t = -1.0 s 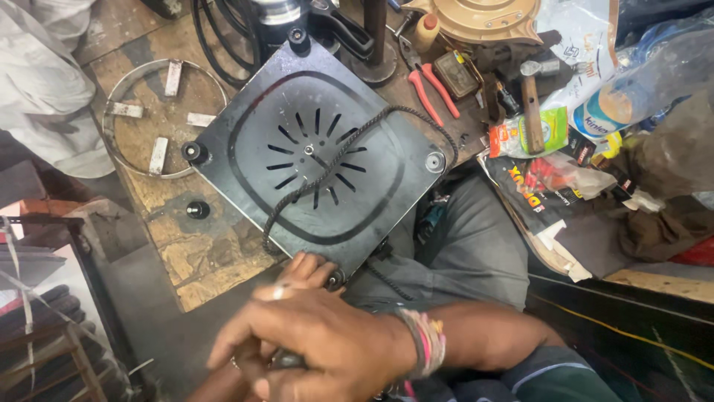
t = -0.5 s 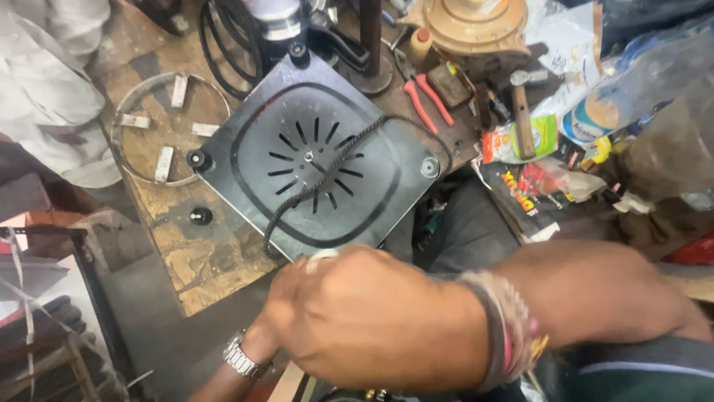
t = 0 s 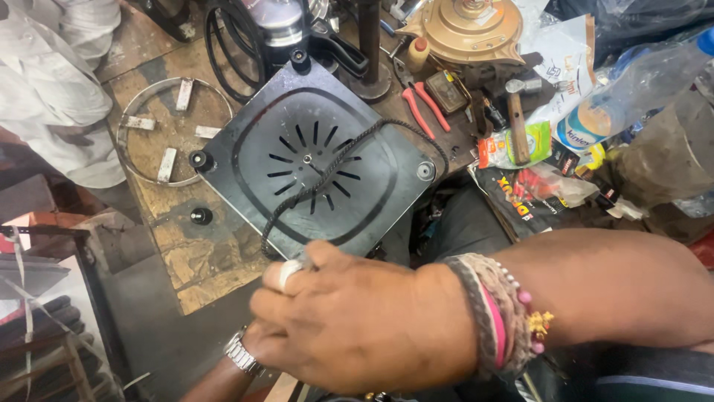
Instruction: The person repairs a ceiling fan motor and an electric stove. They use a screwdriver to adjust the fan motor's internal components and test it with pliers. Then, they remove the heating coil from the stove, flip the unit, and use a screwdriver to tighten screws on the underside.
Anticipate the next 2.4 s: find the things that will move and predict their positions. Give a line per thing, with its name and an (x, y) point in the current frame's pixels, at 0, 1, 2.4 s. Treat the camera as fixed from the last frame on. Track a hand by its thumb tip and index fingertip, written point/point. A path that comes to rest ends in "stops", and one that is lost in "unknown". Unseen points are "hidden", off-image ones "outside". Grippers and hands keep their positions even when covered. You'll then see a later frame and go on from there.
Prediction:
left hand: (322, 276)/(335, 267) (304, 267)/(302, 267) (322, 263)/(310, 251)
right hand: (293, 361)/(284, 335) (284, 361)/(288, 335) (289, 328)/(294, 306)

